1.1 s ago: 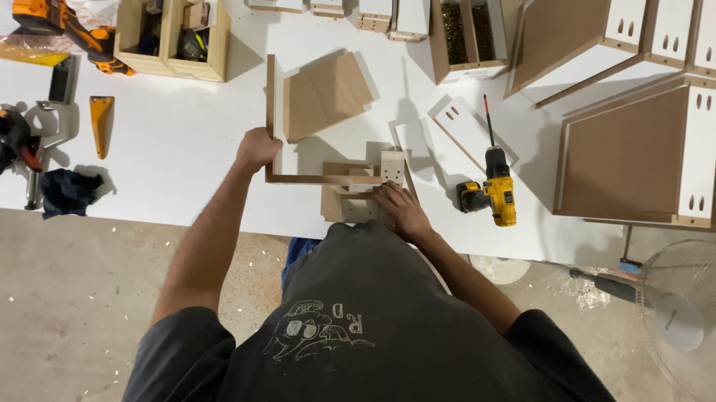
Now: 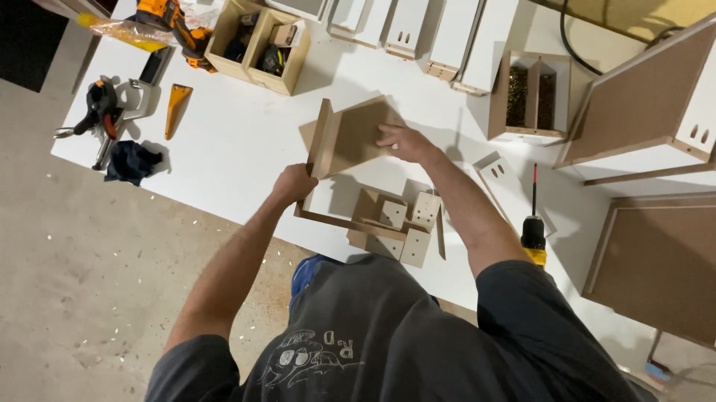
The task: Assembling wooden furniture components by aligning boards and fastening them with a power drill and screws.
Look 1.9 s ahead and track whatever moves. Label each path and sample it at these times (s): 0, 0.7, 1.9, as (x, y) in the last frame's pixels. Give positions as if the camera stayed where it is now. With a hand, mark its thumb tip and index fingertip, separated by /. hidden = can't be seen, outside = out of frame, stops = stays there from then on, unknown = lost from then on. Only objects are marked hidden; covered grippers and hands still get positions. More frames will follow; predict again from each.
narrow white board: (442, 229) (459, 208) (407, 140)
right hand: (387, 152)/(375, 143) (445, 236)/(463, 217) (377, 170)/(399, 152)

